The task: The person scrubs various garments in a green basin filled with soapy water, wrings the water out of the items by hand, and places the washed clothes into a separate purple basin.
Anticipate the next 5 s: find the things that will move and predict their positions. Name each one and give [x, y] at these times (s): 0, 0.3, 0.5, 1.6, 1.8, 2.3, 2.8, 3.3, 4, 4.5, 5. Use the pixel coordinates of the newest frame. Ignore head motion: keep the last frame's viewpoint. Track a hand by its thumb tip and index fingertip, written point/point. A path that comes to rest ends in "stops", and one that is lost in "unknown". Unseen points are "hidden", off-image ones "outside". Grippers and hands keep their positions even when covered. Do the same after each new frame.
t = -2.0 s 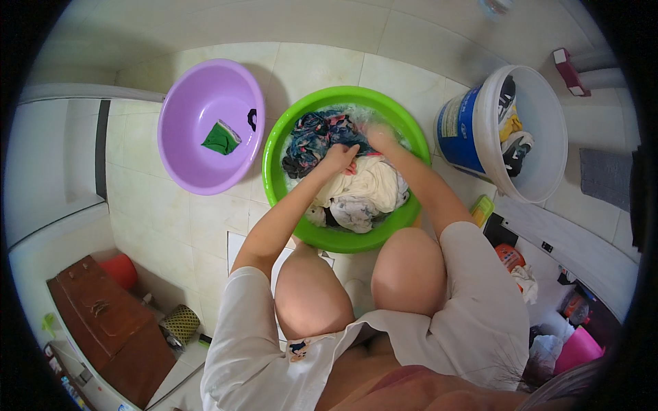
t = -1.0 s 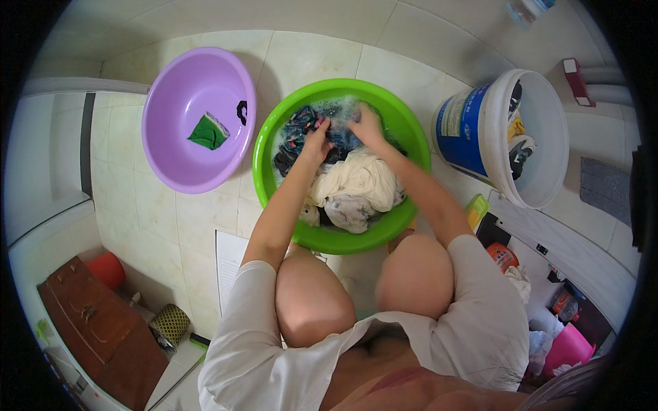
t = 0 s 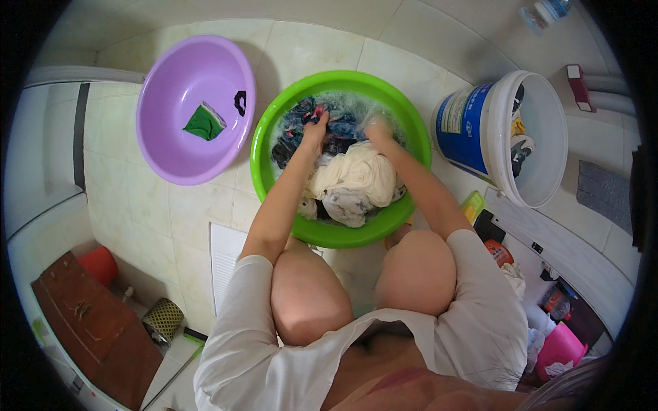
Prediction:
blue floral garment: [331, 125] [300, 127] [328, 125] [331, 126] [317, 125] [322, 128] [337, 127] [331, 126] [344, 133] [353, 118] [349, 132]
left hand: [328, 112]/[325, 120] [316, 114]/[328, 111] [331, 113]/[345, 116] [341, 119]/[345, 123] [365, 135]/[356, 138] [299, 118]/[301, 122] [313, 114]/[321, 117] [314, 126]/[296, 130] [312, 107]/[349, 116] [337, 107]/[362, 104] [360, 145]/[337, 119]
right hand: [359, 122]/[366, 114] [304, 145]/[305, 135] [340, 110]/[340, 114] [357, 120]/[362, 122] [357, 116]/[362, 121] [343, 124]/[346, 117] [348, 108]/[355, 111] [345, 115]/[350, 104] [365, 107]/[360, 105] [365, 101]/[339, 101] [348, 104]/[341, 103]

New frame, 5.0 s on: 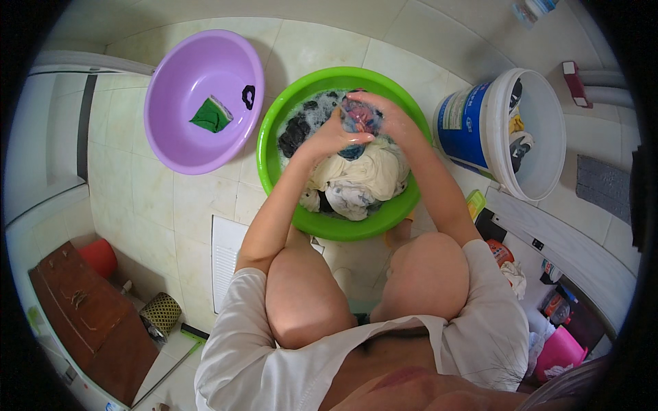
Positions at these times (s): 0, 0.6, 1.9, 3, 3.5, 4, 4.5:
blue floral garment: [360, 121] [356, 104] [351, 135] [212, 74] stops
cream printed T-shirt: [366, 172] [366, 172] [366, 172] [352, 156] [352, 137] [344, 153] [344, 161]
left hand: [370, 135]/[348, 111] [362, 101]/[367, 106] [378, 149]/[360, 139] [315, 163]/[315, 149] [294, 120]/[304, 124] [331, 121]/[321, 111] [309, 106]/[319, 109]
right hand: [360, 95]/[352, 94] [376, 75]/[362, 82] [348, 122]/[350, 117] [393, 123]/[402, 119] [437, 95]/[438, 100] [352, 117]/[358, 105] [319, 130]/[326, 133]

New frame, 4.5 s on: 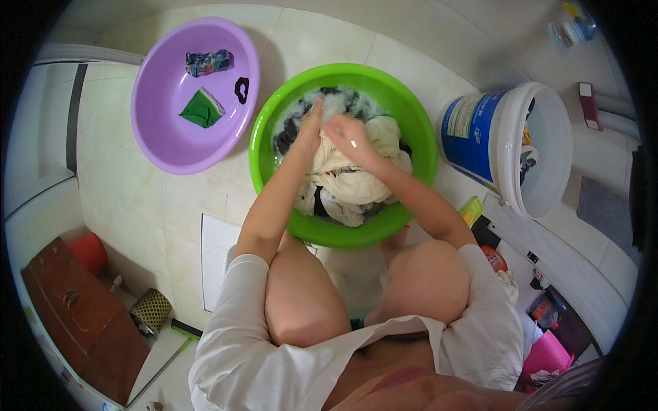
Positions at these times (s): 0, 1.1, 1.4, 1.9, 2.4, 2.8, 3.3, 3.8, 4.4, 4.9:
cream printed T-shirt: [352, 164] [346, 159] [353, 169] [351, 141] [349, 150] [351, 160] [361, 165] [351, 148] [348, 142] [372, 165]
left hand: [316, 100]/[327, 104] [332, 111]/[329, 113] [347, 108]/[359, 113] [317, 89]/[316, 90] [342, 158]/[338, 147] [324, 189]/[306, 184] [262, 170]/[251, 170] [274, 76]/[258, 79] [308, 162]/[304, 154] [300, 69]/[300, 74]
right hand: [327, 128]/[333, 132] [343, 112]/[345, 108] [341, 115]/[345, 119] [377, 102]/[387, 101] [379, 198]/[386, 189] [378, 165]/[378, 160] [423, 107]/[417, 107] [405, 102]/[410, 91] [364, 208]/[373, 200] [437, 232]/[428, 223]

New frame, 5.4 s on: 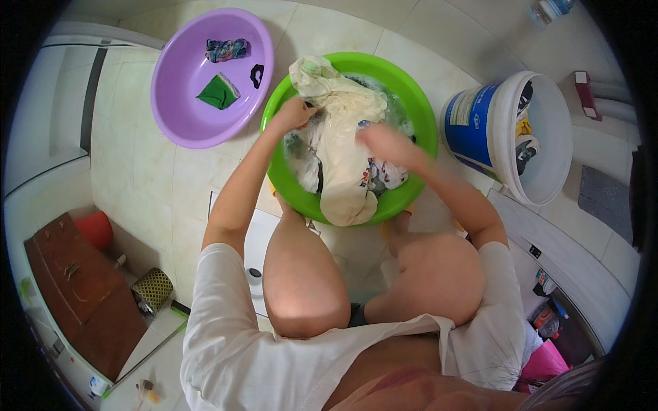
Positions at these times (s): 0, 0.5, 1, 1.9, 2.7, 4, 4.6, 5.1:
cream printed T-shirt: [344, 139] [346, 142] [346, 150] [360, 147] [358, 147] [358, 150] [358, 155] [358, 157]
left hand: [317, 114]/[306, 117] [331, 105]/[334, 109] [349, 153]/[356, 140] [343, 86]/[340, 76] [324, 113]/[317, 117] [345, 120]/[345, 113] [342, 109]/[337, 101] [344, 93]/[353, 92]
right hand: [370, 145]/[362, 142] [366, 117]/[370, 119] [368, 126]/[363, 113] [339, 123]/[337, 96] [392, 117]/[394, 106] [378, 134]/[367, 122] [375, 111]/[383, 114] [330, 128]/[338, 121]

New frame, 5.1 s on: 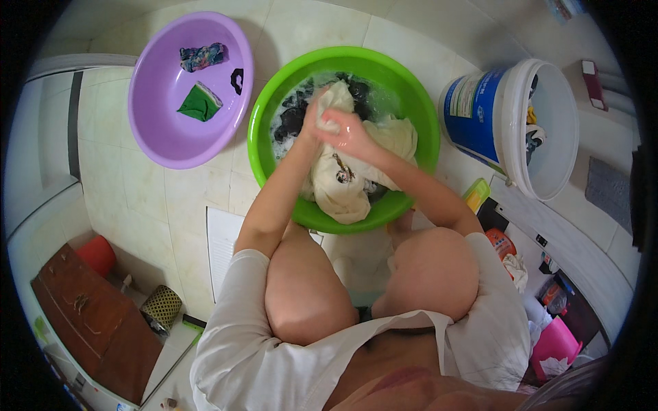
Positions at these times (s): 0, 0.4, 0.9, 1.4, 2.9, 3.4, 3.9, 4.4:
cream printed T-shirt: [352, 159] [353, 153] [348, 162] [355, 156] [350, 162] [344, 165] [366, 152] [359, 158]
left hand: [329, 90]/[338, 87] [346, 93]/[344, 93] [323, 87]/[334, 94] [342, 89]/[351, 90] [321, 86]/[336, 89] [332, 96]/[341, 99] [349, 97]/[336, 96] [353, 95]/[368, 96]
right hand: [318, 133]/[325, 124] [364, 90]/[377, 95] [313, 132]/[324, 129] [353, 91]/[356, 92] [325, 116]/[334, 109] [333, 105]/[339, 113] [385, 98]/[394, 94] [352, 88]/[363, 101]

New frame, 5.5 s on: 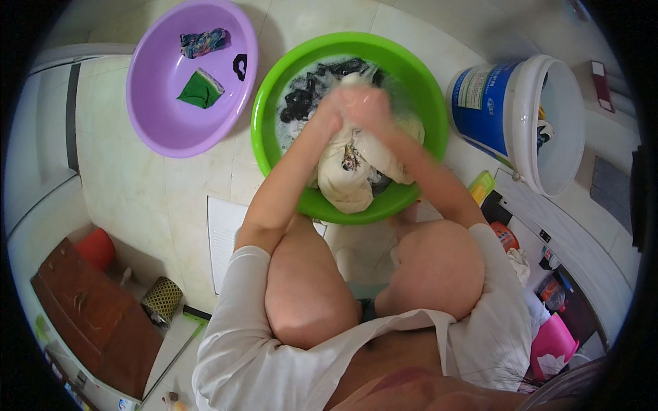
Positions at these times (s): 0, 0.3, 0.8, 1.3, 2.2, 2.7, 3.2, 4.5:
cream printed T-shirt: [358, 152] [357, 139] [361, 153] [368, 143] [364, 126] stops
left hand: [350, 81]/[362, 83] [336, 82]/[333, 86] [344, 80]/[357, 84] [356, 108]/[355, 108] [319, 101]/[306, 96] [337, 96]/[333, 94] [343, 82]/[354, 88] [309, 111]/[313, 98]
right hand: [343, 95]/[351, 98] [377, 90]/[386, 93] [348, 97]/[352, 98] [366, 91]/[377, 88] [380, 89]/[388, 83] [371, 87]/[375, 87] [361, 82]/[369, 80] [397, 108]/[390, 95]

